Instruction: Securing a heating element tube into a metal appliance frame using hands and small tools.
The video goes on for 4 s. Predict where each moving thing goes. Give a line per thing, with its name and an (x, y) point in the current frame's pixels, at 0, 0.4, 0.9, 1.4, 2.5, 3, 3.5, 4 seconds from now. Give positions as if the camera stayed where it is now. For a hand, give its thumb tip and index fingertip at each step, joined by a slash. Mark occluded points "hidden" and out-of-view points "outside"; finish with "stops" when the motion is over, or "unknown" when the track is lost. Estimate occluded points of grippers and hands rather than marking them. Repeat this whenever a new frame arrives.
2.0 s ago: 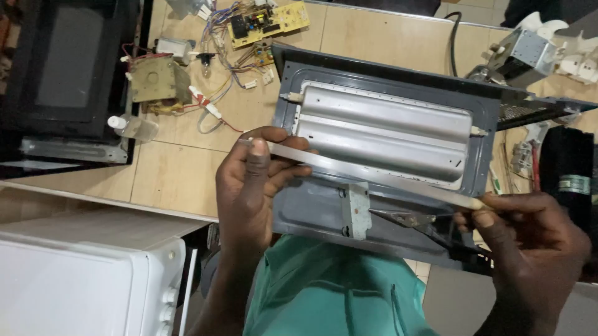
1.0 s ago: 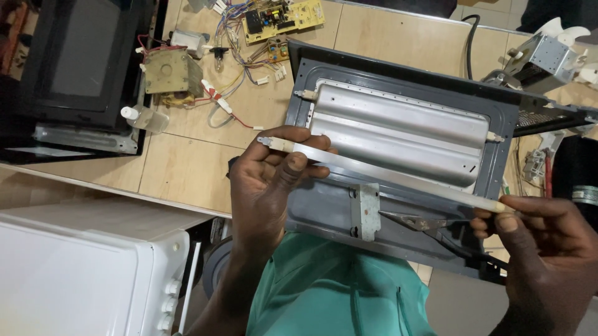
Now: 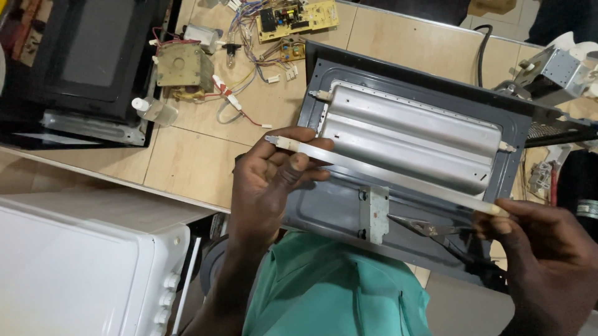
left hand: (307, 155)/(312, 138) (285, 151)/(304, 136) (289, 155)/(313, 148) (290, 150)/(311, 145) (283, 137)/(295, 134) (287, 140)/(299, 137) (285, 137)/(300, 132) (288, 137)/(302, 130)
right hand: (498, 212)/(506, 202) (505, 212)/(510, 199) (515, 211)/(517, 202) (516, 214)/(521, 203) (508, 221)/(521, 210) (518, 218)/(528, 221) (513, 217)/(525, 217) (509, 216)/(524, 216)

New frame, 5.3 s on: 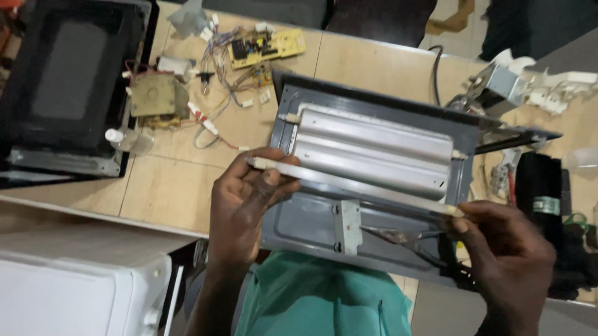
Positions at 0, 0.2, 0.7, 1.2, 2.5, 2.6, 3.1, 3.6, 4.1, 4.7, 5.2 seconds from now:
white heating element tube: (356, 187) (356, 187) (363, 195) (351, 197) (175, 155) (176, 153) (178, 152) (185, 151) (194, 148) (198, 147) (209, 145)
left hand: (277, 171)/(284, 157) (277, 174)/(284, 162) (291, 189)/(282, 181) (276, 196)/(282, 184) (156, 159)/(169, 148) (163, 158)/(172, 145) (165, 156)/(175, 144) (172, 155)/(180, 142) (174, 151)/(187, 140) (180, 150)/(189, 138) (185, 146)/(201, 138)
right hand: (458, 218)/(467, 209) (460, 219)/(464, 207) (457, 225)/(463, 203) (444, 214)/(443, 199) (473, 206)/(480, 190) (476, 206)/(484, 191) (487, 209)/(487, 197) (482, 210)/(487, 197) (486, 213)/(490, 199) (486, 212)/(488, 200) (491, 214)/(495, 199)

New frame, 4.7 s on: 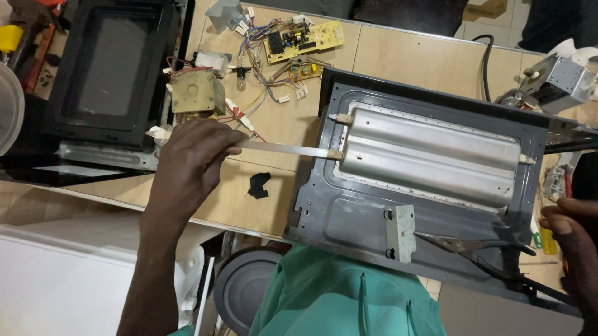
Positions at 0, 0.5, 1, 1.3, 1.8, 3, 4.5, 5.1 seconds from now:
white heating element tube: (252, 145) (262, 143) (265, 141) (272, 142) (317, 148) (396, 164) (349, 161) (359, 164)
left hand: (235, 147)/(243, 135) (239, 143)/(255, 135) (220, 155)/(256, 132) (254, 144)/(265, 133) (273, 142)/(292, 135) (344, 152)/(347, 150) (276, 130)/(277, 135) (296, 136)/(290, 138)
right hand: (557, 218)/(556, 204) (563, 219)/(565, 204) (563, 222)/(565, 209) (563, 222)/(567, 208) (558, 212)/(567, 198) (525, 209)/(529, 191) (571, 226)/(574, 208) (579, 233)/(581, 207)

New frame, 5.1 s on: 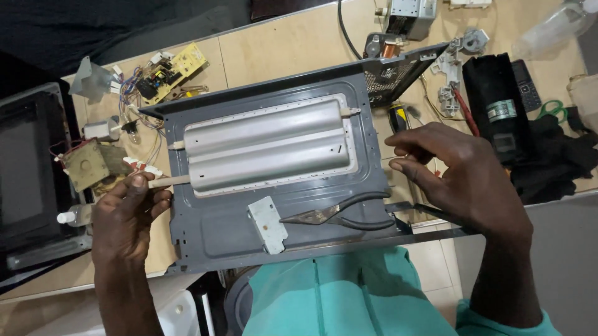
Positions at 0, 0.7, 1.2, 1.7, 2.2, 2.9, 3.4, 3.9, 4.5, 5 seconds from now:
white heating element tube: (234, 172) (251, 173) (254, 173) (260, 171) (263, 170) (268, 166) (268, 165) (271, 163) stops
left hand: (143, 178)/(150, 179) (160, 180)/(164, 181) (161, 182)/(166, 180) (164, 180)/(166, 186) (166, 180)/(165, 193) (175, 189)/(170, 181) (170, 187)/(168, 185) (161, 190)/(164, 184) (152, 190)/(161, 182) (148, 189)/(164, 180)
right hand: (397, 165)/(391, 140) (394, 165)/(387, 142) (389, 167)/(381, 143) (369, 161)/(365, 148) (357, 160)/(356, 153) (364, 156)/(362, 148) (365, 156)/(361, 147) (365, 155)/(364, 149) (367, 154)/(360, 145) (373, 155)/(369, 147)

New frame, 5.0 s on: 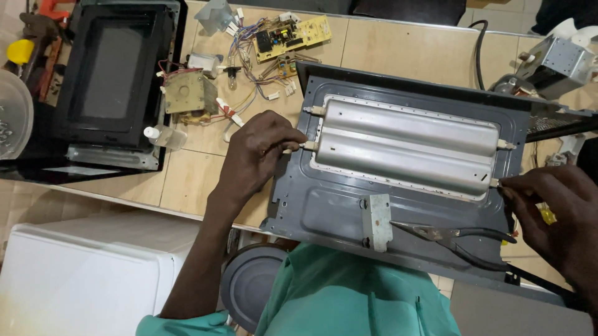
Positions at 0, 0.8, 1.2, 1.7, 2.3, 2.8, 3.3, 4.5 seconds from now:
left hand: (281, 141)/(304, 140) (292, 140)/(306, 135) (297, 136)/(307, 136) (301, 142)/(307, 136) (311, 118)/(308, 101) (327, 115)/(337, 102) (317, 111)/(329, 104) (289, 111)/(297, 95)
right hand: (507, 195)/(506, 186) (510, 192)/(508, 177) (510, 188)/(511, 177) (508, 188)/(511, 177) (527, 165)/(532, 136) (514, 151)/(519, 134) (510, 150)/(515, 138) (431, 221)/(421, 182)

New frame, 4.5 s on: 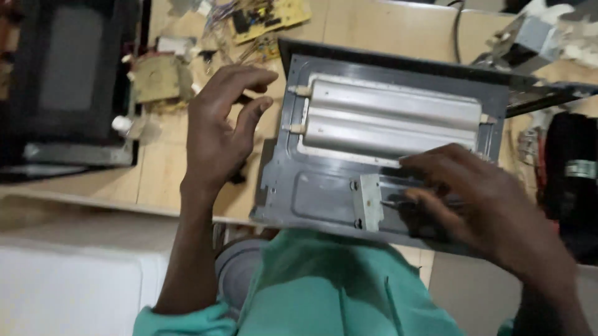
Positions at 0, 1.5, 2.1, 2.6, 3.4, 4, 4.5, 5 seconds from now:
white heating element tube: (395, 105) (395, 105) (389, 104) (393, 105) (395, 105) (394, 106) (380, 100) (379, 100)
small metal bracket: (369, 202) (273, 110) (281, 103) (290, 101) (287, 99) (275, 97) stops
left hand: (269, 96)/(276, 78) (266, 117)/(264, 87) (277, 107)/(275, 91) (294, 110)/(287, 89) (293, 95)/(287, 89) (280, 94)/(269, 89) (266, 92)/(265, 89) (272, 103)/(265, 87)
right hand: (415, 202)/(404, 164) (256, 70)/(262, 86) (304, 92)/(299, 82) (309, 102)/(310, 85) (297, 101)/(307, 90) (299, 99)/(307, 91) (287, 96)/(295, 88) (287, 94)/(286, 86)

